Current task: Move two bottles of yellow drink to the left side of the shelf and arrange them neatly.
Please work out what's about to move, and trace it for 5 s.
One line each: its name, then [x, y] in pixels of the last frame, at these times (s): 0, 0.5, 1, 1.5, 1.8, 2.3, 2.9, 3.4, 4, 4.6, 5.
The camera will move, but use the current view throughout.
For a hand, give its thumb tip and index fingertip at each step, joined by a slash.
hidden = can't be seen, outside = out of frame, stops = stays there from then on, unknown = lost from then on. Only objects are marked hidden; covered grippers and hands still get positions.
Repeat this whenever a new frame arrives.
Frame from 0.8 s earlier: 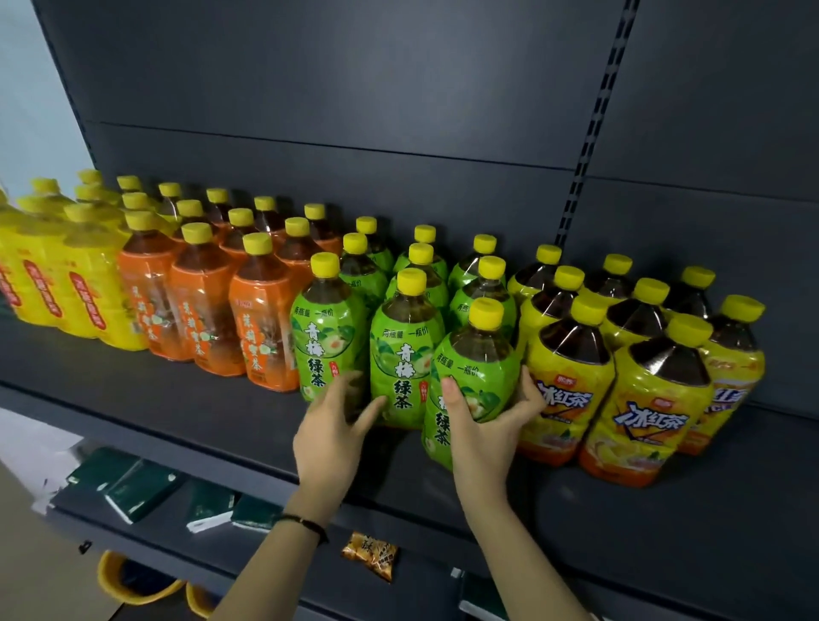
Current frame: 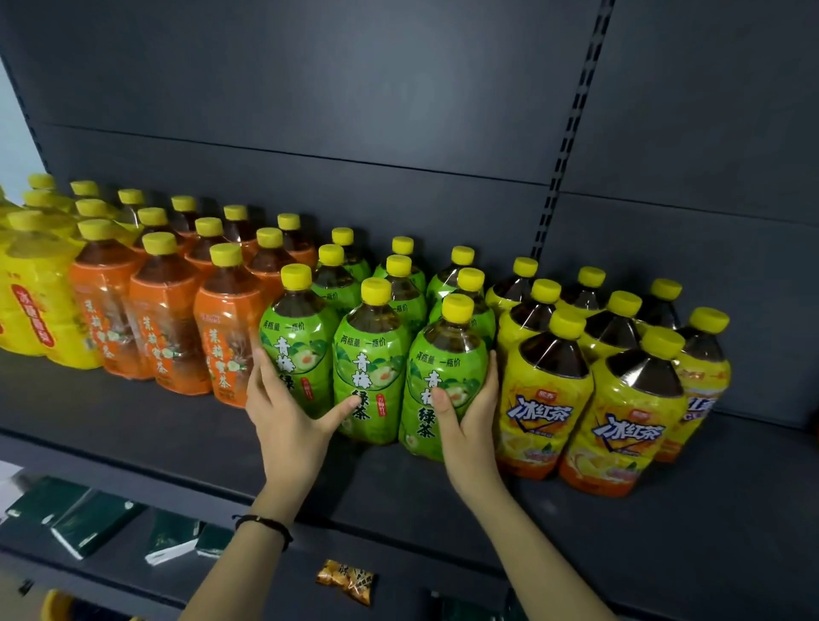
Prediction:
yellow iced tea bottle: hidden outside outside outside outside outside [782, 444] [691, 439] [680, 424] [700, 426] [697, 426]
left hand: [360, 400]/[263, 347] [319, 402]/[263, 354] [425, 465]/[418, 455] [705, 548]/[661, 514] [701, 543]/[650, 510] [703, 544]/[665, 520] [710, 549]/[676, 530] [534, 426]/[437, 384] [507, 409]/[403, 370] [486, 399]/[380, 343] [469, 411]/[375, 349]
right hand: [431, 386]/[491, 346] [432, 398]/[488, 366] [512, 438]/[505, 439] outside outside outside [810, 491]/[814, 448] [708, 482]/[719, 440] [677, 461]/[708, 427] [619, 466]/[741, 424] [615, 453]/[751, 439]

